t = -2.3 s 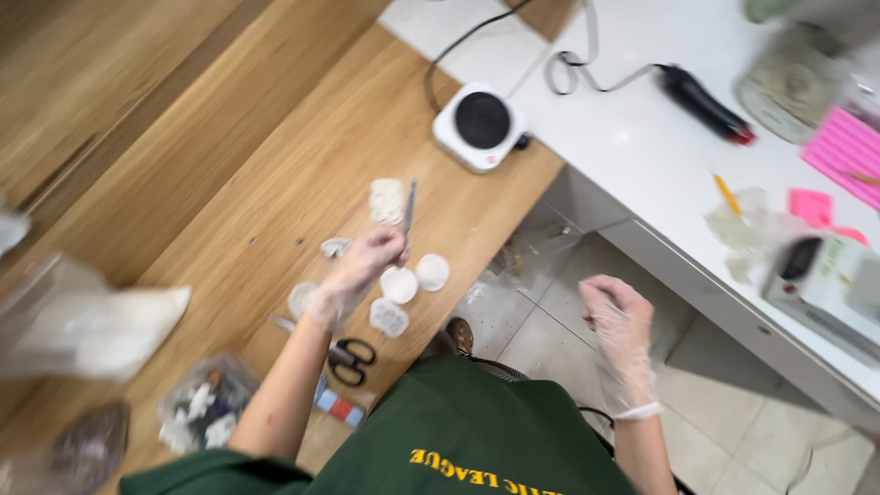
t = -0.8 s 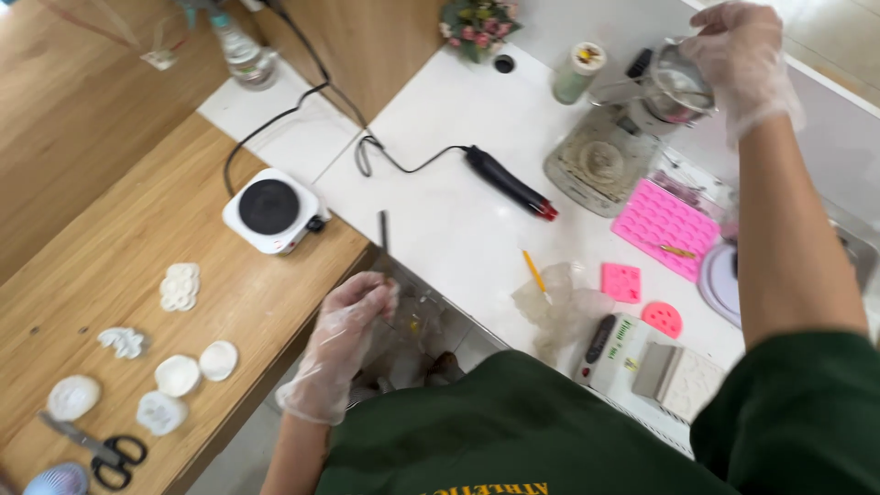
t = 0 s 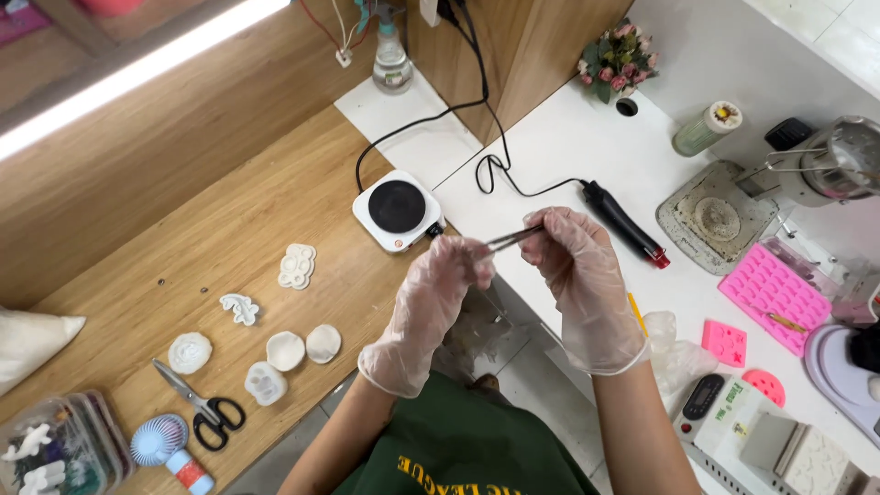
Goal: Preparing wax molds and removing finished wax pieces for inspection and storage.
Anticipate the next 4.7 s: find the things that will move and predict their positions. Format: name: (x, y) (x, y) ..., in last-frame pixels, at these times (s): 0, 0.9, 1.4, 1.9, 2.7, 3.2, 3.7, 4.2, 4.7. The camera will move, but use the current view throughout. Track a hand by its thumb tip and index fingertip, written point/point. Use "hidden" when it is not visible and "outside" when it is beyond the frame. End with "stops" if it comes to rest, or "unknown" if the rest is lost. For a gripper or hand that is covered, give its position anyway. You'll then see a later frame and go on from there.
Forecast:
curved metal tweezers: (512, 239) (423, 237) (420, 249) (410, 259) (398, 268) (419, 281) (527, 280) (836, 229) outside
left hand: (449, 240)/(483, 251) (429, 240)/(435, 232) (409, 260)/(412, 239) (387, 245)/(400, 245) (377, 243)/(386, 244) (409, 247)/(420, 252) (530, 240)/(542, 244) outside outside
right hand: (553, 218)/(532, 225) (458, 256)/(456, 239) (454, 271)/(450, 253) (435, 291)/(434, 277) (416, 306)/(418, 294) (423, 312)/(428, 303) (515, 309)/(522, 303) (824, 255)/(811, 258) outside

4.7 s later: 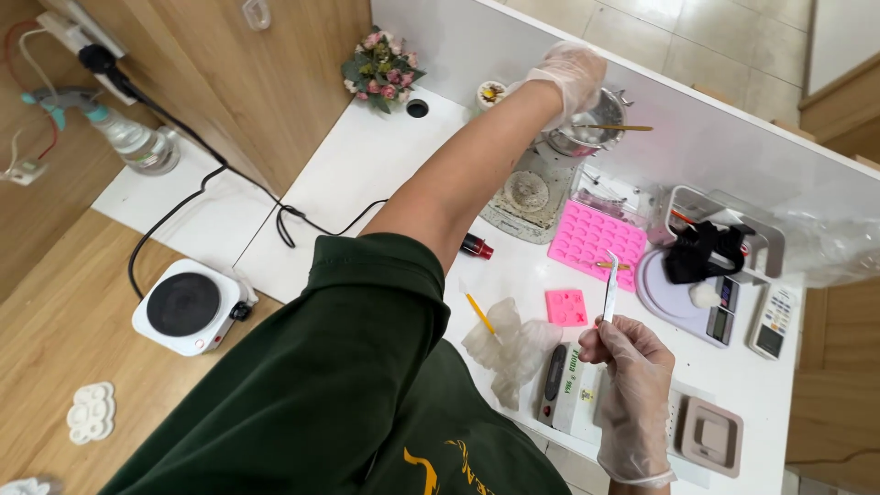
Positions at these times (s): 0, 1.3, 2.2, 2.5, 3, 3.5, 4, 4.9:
curved metal tweezers: (610, 292) (220, 402) (202, 428) (202, 424) (212, 421) (211, 425) (211, 425) (204, 434)
left hand: (575, 93)/(576, 86) outside outside outside outside outside outside outside
right hand: (607, 325)/(599, 323) (235, 414)/(224, 398) (196, 434)/(219, 425) (195, 431)/(216, 425) (205, 427)/(224, 422) (202, 430)/(222, 422) (203, 429)/(220, 418) (207, 433)/(218, 426)

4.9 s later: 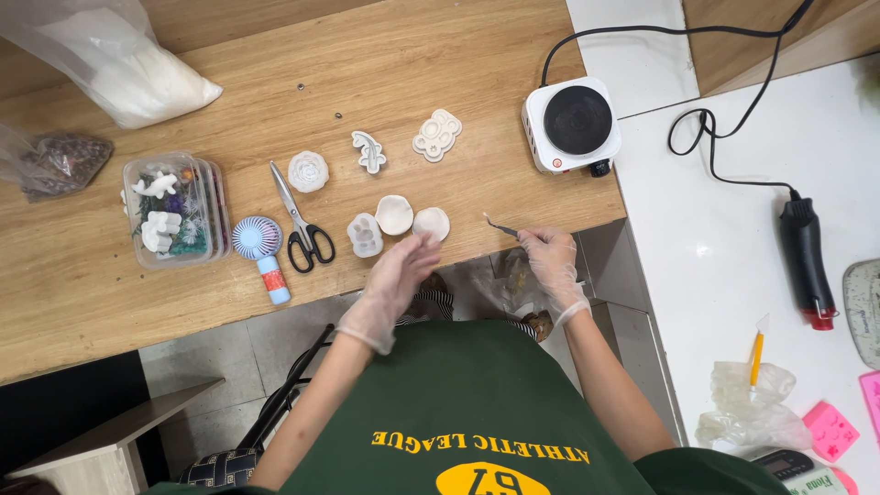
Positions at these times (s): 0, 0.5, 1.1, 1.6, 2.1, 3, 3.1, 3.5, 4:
curved metal tweezers: (510, 231) (495, 260) (583, 222) (647, 194) (665, 175) stops
left hand: (421, 242)/(430, 239) (444, 205)/(453, 223) (420, 212)/(419, 242) (585, 249)/(602, 253) (588, 234)/(601, 236) (551, 244)/(571, 240) (544, 240)/(572, 237) (478, 268)/(494, 263) (473, 264)/(492, 259)
right hand: (522, 235)/(525, 235) (507, 262)/(507, 263) (568, 257)/(567, 253) (671, 186)/(670, 185) (667, 196)/(657, 180) (596, 272)/(582, 235) (590, 289)/(573, 256) (507, 269)/(494, 232) (506, 244)/(506, 209)

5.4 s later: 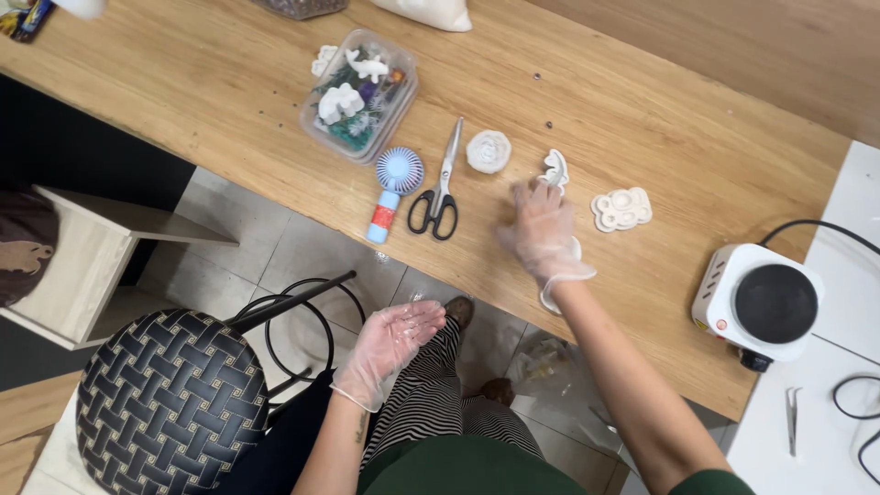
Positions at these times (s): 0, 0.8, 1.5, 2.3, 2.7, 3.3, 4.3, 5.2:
round translucent flower mold: (488, 151) (514, 117) stops
left hand: (405, 308)/(430, 308) (425, 307)/(448, 311) (455, 288)/(473, 296) (458, 284)/(478, 296) (458, 282)/(478, 295) (460, 283)/(481, 295) (445, 293)/(470, 291) (445, 294)/(470, 292)
right hand: (507, 223)/(517, 189) (493, 156)/(484, 117) (485, 175)/(475, 171) (499, 226)/(481, 224) (483, 249)/(478, 234) (490, 267)/(479, 242) (470, 295)/(456, 277) (484, 291)/(470, 265)

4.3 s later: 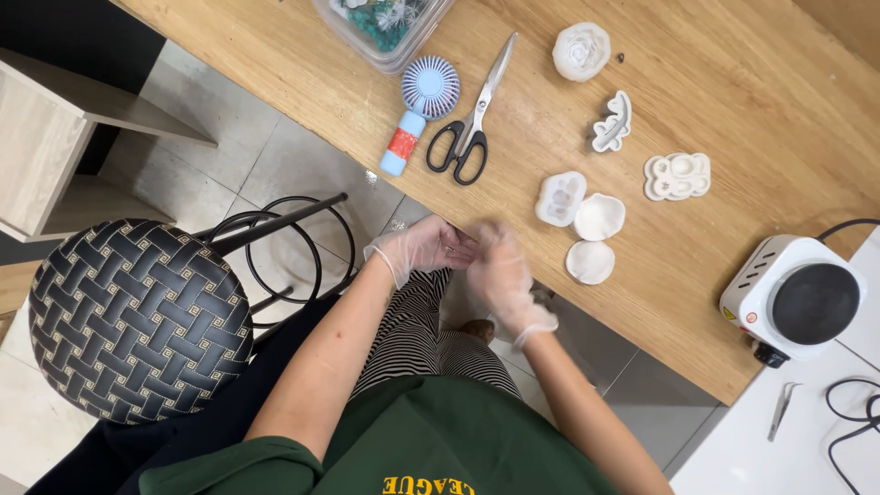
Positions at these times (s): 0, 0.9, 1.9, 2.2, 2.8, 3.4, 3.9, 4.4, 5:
left hand: (454, 243)/(480, 245) (454, 244)/(480, 245) (537, 286)/(559, 300) (679, 368)/(679, 390) outside outside outside outside outside
right hand: (485, 252)/(472, 229) (502, 251)/(492, 219) (630, 368)/(627, 369) outside outside outside outside outside outside

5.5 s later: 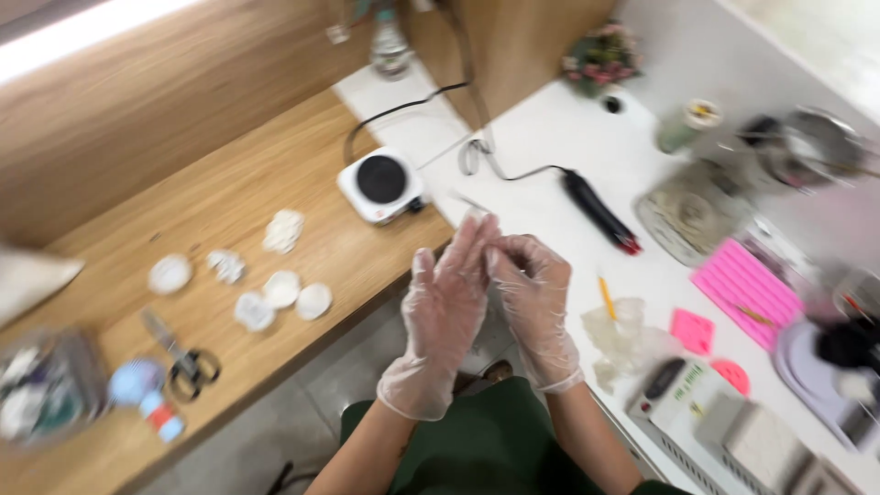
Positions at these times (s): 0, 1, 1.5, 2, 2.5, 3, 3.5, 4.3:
left hand: (418, 248)/(478, 218) (423, 260)/(444, 238) (274, 356)/(288, 332) outside outside (63, 449)/(74, 421) outside outside
right hand: (492, 251)/(489, 246) (858, 59)/(860, 81) (452, 229)/(453, 237) (321, 359)/(338, 357) (297, 357)/(304, 356) (279, 315)/(286, 314) (198, 331)/(209, 327) (188, 372)/(200, 363)

